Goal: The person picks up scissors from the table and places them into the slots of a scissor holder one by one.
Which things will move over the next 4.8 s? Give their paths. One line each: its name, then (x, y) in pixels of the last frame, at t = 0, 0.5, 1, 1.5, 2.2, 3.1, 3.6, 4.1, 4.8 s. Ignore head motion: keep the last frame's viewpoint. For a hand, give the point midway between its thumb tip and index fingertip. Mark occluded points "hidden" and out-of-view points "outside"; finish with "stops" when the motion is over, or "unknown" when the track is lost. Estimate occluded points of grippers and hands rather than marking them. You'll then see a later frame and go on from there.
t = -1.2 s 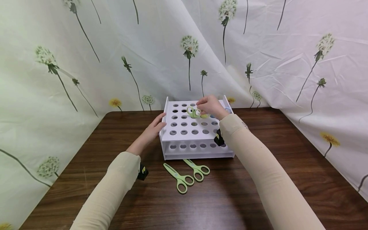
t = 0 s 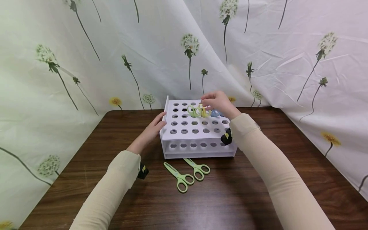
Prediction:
right hand: (194, 101) (195, 100) (198, 105) (199, 111) (200, 122) (199, 136) (198, 147) (198, 153) (198, 160)

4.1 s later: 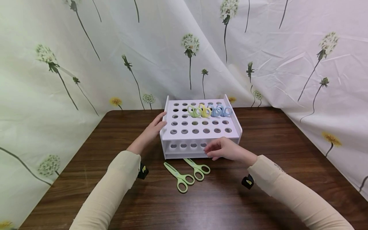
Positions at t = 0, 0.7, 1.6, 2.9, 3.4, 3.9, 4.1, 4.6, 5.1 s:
light green scissors: (197, 168) (197, 168) (197, 168) (197, 168) (197, 168) (198, 168) (198, 168) (197, 167) (198, 161)
right hand: (199, 153) (199, 160) (199, 169) (202, 175) (202, 174) (203, 174) (204, 174) (204, 171) (203, 163)

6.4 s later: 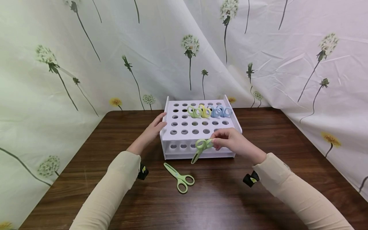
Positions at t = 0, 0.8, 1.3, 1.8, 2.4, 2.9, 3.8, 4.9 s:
light green scissors: (201, 148) (201, 136) (201, 128) (199, 120) (197, 111) (197, 106) (195, 101) (192, 101)
right hand: (204, 142) (205, 129) (205, 119) (204, 111) (203, 102) (202, 97) (199, 92) (194, 91)

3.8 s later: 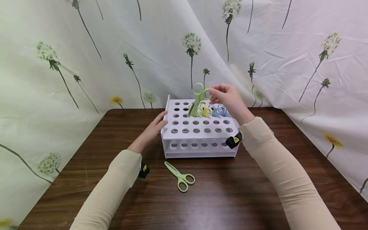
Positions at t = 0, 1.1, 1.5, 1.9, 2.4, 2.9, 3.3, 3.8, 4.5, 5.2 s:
light green scissors: (197, 100) (194, 100) (193, 100) (192, 101) (191, 102) (190, 104) (188, 106) (187, 107) (186, 111) (186, 112)
right hand: (201, 91) (196, 90) (194, 91) (192, 92) (191, 93) (189, 95) (187, 97) (185, 99) (182, 103) (182, 107)

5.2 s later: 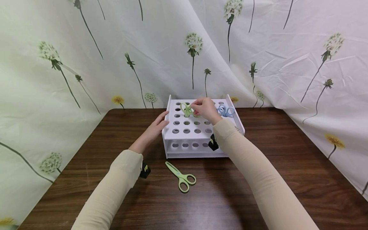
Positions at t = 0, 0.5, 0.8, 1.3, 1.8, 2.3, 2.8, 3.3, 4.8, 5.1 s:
right hand: (183, 107) (183, 108) (183, 109) (183, 108) (184, 106) (186, 105) (186, 105) (187, 105) (185, 118) (185, 121)

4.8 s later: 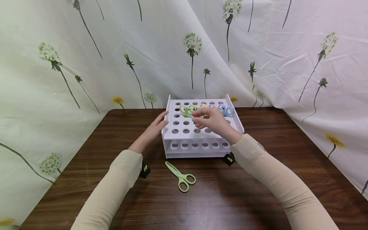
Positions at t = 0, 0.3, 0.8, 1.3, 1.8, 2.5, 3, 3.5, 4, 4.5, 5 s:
right hand: (185, 118) (185, 121) (184, 127) (183, 134) (183, 140) (182, 147) (181, 156) (182, 164) (182, 171) (183, 177) (184, 181)

